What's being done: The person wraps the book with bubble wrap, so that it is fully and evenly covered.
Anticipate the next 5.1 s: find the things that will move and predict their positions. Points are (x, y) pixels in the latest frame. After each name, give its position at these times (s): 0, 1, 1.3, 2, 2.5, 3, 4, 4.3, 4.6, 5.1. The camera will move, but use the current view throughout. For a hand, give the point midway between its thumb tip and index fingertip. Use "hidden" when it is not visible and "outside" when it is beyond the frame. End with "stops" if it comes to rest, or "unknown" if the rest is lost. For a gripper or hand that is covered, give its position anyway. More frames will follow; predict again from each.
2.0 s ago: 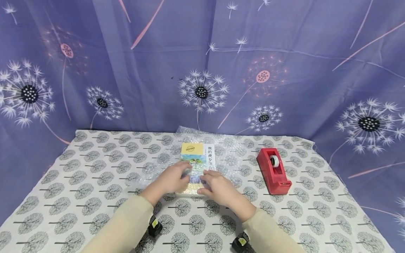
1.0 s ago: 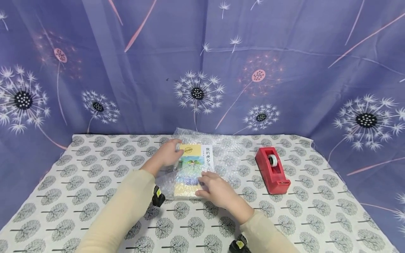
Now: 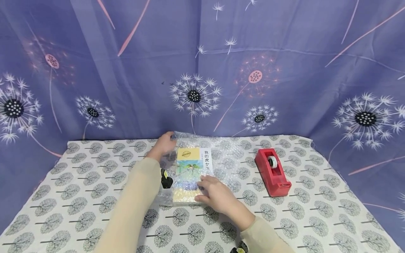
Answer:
left hand: (176, 136) (182, 139) (186, 137) (188, 138) (186, 131) (192, 145) (185, 170) (187, 168) (192, 169) (195, 170)

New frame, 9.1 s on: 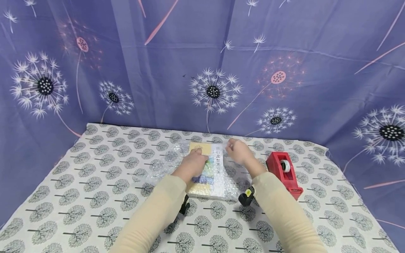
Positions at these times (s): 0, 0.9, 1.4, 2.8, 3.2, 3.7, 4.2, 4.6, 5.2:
left hand: (204, 163) (205, 163) (204, 163) (207, 158) (205, 160) (206, 158) (204, 156) (203, 150) (205, 154)
right hand: (229, 146) (224, 151) (223, 150) (235, 158) (233, 154) (233, 150) (229, 143) (225, 143) (215, 147)

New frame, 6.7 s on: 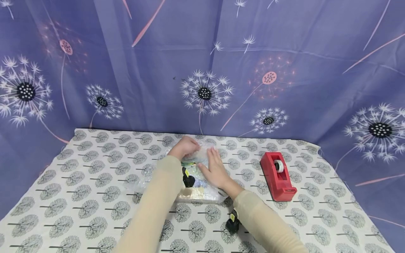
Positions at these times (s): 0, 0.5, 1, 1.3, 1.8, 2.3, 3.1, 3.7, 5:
left hand: (201, 148) (195, 145) (195, 143) (193, 148) (189, 162) (193, 167) (200, 171) stops

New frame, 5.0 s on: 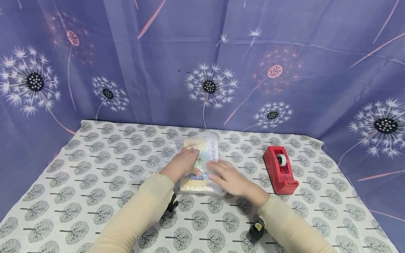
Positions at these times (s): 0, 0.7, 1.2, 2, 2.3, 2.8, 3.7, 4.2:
right hand: (210, 169) (214, 138) (210, 137) (205, 139) (204, 139) (202, 138) (211, 140) (218, 170)

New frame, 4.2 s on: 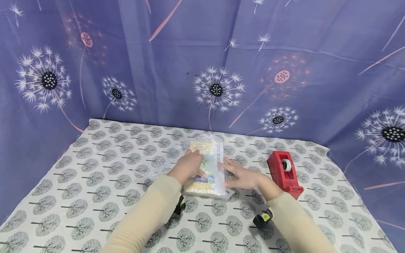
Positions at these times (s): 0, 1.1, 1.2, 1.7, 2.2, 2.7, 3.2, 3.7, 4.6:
left hand: (207, 166) (206, 165) (206, 165) (203, 166) (203, 172) (203, 170) (203, 167) (199, 165) (182, 162)
right hand: (223, 173) (208, 169) (207, 169) stops

